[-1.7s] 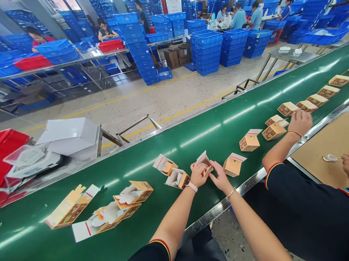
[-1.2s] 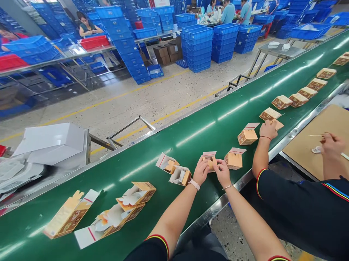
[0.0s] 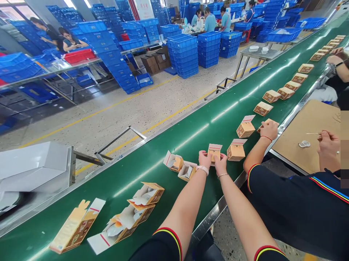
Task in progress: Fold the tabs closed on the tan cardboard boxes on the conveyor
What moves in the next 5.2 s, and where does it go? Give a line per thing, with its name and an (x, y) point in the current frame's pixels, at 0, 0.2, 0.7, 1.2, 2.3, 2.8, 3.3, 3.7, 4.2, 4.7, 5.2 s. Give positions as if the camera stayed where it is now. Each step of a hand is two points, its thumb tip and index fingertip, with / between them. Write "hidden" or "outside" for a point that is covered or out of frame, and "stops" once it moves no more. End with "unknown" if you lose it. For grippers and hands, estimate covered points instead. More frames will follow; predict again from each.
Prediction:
tan cardboard box: (214, 154) (216, 151) (238, 131) (238, 131) (238, 131) (238, 131) (238, 131) (238, 131) (238, 131) (238, 131) hidden
tan cardboard box: (188, 171) (188, 171) (196, 162) (198, 165) (210, 159) (238, 124) stops
tan cardboard box: (174, 162) (174, 162) (174, 162) (174, 162) (174, 162) (174, 162) (208, 138) (214, 158) (220, 152) (226, 147) (249, 123)
tan cardboard box: (147, 195) (147, 195) (147, 195) (147, 195) (147, 195) (147, 195) (147, 195) (147, 195) (147, 195) (147, 195) (206, 145)
tan cardboard box: (133, 215) (133, 215) (133, 215) (133, 215) (133, 215) (133, 215) (133, 215) (133, 215) (133, 215) (133, 215) (198, 151)
tan cardboard box: (112, 231) (112, 231) (112, 231) (112, 231) (112, 231) (112, 231) (112, 231) (112, 231) (112, 231) (112, 231) (191, 162)
left hand: (210, 155)/(206, 152) (213, 152)/(208, 149) (202, 178)/(190, 169) (202, 172)/(192, 165) (206, 161)/(203, 160) (209, 160)/(202, 156) (220, 165)/(212, 158) (210, 174)/(210, 164) (214, 159)/(212, 157) (221, 156)/(217, 155) (198, 173)/(185, 162)
right hand: (214, 156)/(219, 155) (215, 152)/(219, 152) (204, 161)/(201, 158) (207, 161)/(205, 157) (211, 161)/(215, 165) (225, 151)/(229, 148) (202, 144)/(205, 140) (213, 169)/(213, 160) (221, 159)/(221, 159) (227, 152)/(232, 149) (202, 141)/(203, 138)

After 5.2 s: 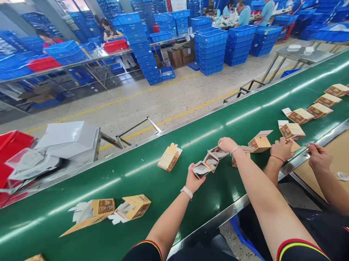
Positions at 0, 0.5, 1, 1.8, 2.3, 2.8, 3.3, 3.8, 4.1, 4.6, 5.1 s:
tan cardboard box: (219, 152) (185, 174) (208, 171) (217, 166) (237, 150) (264, 147) stops
tan cardboard box: (211, 162) (168, 190) (182, 183) (182, 183) (182, 183) (182, 183) (182, 183) (182, 183) (226, 158) (237, 177) (248, 175)
tan cardboard box: (201, 170) (154, 198) (196, 179) stops
tan cardboard box: (170, 157) (170, 157) (170, 157) (170, 157) (201, 141) (253, 174) (248, 173) (260, 168) (274, 149) stops
left hand: (204, 177)/(193, 163) (165, 205)/(159, 203) (207, 186)/(207, 175) (215, 171)/(207, 166) (203, 148)/(195, 140) (233, 190)/(225, 171) (227, 172)/(226, 171) (229, 175)/(225, 171) (217, 198)/(215, 197) (222, 185)/(225, 188) (227, 174)/(225, 176)
right hand: (214, 145)/(216, 143) (190, 165)/(186, 167) (220, 167)/(213, 165) (217, 170)/(224, 166) (227, 157)/(233, 152) (232, 188)/(240, 178) (233, 172)/(231, 174) (231, 175)/(242, 170) (214, 167)/(216, 161) (224, 188)/(222, 179) (234, 176)/(232, 172)

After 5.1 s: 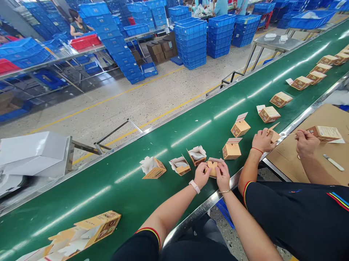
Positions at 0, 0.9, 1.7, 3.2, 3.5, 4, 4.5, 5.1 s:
tan cardboard box: (214, 167) (219, 140) (186, 136) stops
tan cardboard box: (197, 155) (206, 143) (181, 158) (143, 185) (147, 185) (166, 176) (175, 171) (201, 152)
tan cardboard box: (181, 166) (181, 166) (174, 166) (143, 178) (143, 178) (143, 178) (143, 178) (172, 157)
tan cardboard box: (153, 168) (153, 168) (163, 177) (132, 192) stops
left hand: (210, 167)/(209, 169) (174, 170)/(156, 164) (174, 182)/(165, 170) (174, 185)/(174, 176) (177, 175)/(178, 176) (184, 166)/(181, 166) (174, 177)/(171, 176) (182, 159)/(166, 152)
right hand: (216, 168)/(216, 164) (212, 147)/(221, 137) (196, 157)/(197, 148) (177, 184)/(171, 171) (180, 175)/(180, 175) (188, 165)/(191, 162) (191, 160)/(196, 161) (209, 154)/(214, 148)

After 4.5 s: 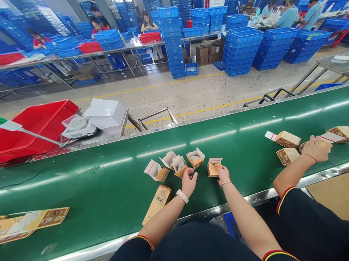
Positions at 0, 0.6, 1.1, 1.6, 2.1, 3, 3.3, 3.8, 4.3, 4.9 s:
tan cardboard box: (214, 167) (242, 159) (304, 150) stops
tan cardboard box: (195, 157) (205, 155) (215, 163) (224, 163) (229, 161) (246, 157) (258, 154) stops
tan cardboard box: (179, 166) (179, 166) (179, 166) (179, 166) (179, 166) (179, 166) (220, 149) (247, 171) (253, 169) (266, 168)
left hand: (196, 173)/(193, 171) (206, 160)/(194, 148) (212, 173)/(211, 164) (214, 171)/(218, 164) (222, 162)/(220, 157) (217, 179)/(216, 177) (216, 183)/(216, 181) (242, 186)/(245, 166) (238, 176)/(246, 169) (250, 177)/(258, 175)
right hand: (214, 164)/(218, 166) (234, 165)/(240, 160) (209, 171)/(206, 167) (217, 173)/(212, 172) (226, 162)/(228, 164) (228, 165)/(234, 160) (213, 155)/(224, 143) (248, 173)/(243, 158) (239, 178)/(249, 168) (251, 175)/(248, 172)

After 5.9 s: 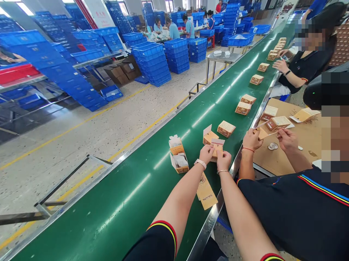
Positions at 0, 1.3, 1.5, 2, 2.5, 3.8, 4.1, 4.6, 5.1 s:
tan cardboard box: (217, 149) (225, 131) (223, 129) (211, 130) (211, 130) (211, 130) (211, 130) (211, 130) hidden
tan cardboard box: (176, 146) (176, 146) (176, 146) (197, 130) (172, 168) (170, 165) stops
tan cardboard box: (179, 161) (176, 150) (155, 150) (170, 129) (170, 129) (170, 129) (170, 129) (170, 129) (171, 136)
tan cardboard box: (205, 191) (205, 191) (205, 191) (203, 177) (201, 189) (191, 171) (196, 166) (195, 162) (184, 148)
left hand: (213, 149)/(214, 149) (184, 156)/(171, 148) (167, 155)/(147, 151) (199, 136)/(192, 127) (175, 176)/(165, 166) (194, 169)/(196, 169) (198, 163)/(193, 159) (202, 169)/(197, 167) (205, 233)/(208, 220)
right hand: (219, 150)/(219, 150) (216, 136)/(222, 132) (219, 137)/(228, 133) (203, 183)/(206, 165) (203, 181)/(203, 187) (194, 169)/(194, 171) (201, 164)/(203, 162) (204, 146)/(209, 139) unknown

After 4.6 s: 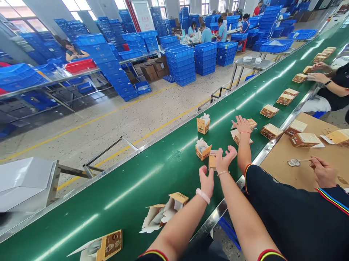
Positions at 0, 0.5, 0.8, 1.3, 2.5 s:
tan cardboard box: (203, 124) (196, 133) (193, 137) (194, 171) (201, 154)
tan cardboard box: (214, 159) (210, 145) stops
left hand: (213, 171)/(209, 168) (213, 220)/(215, 213) (166, 164)/(167, 161) (182, 176)/(184, 160) (199, 161)/(201, 154)

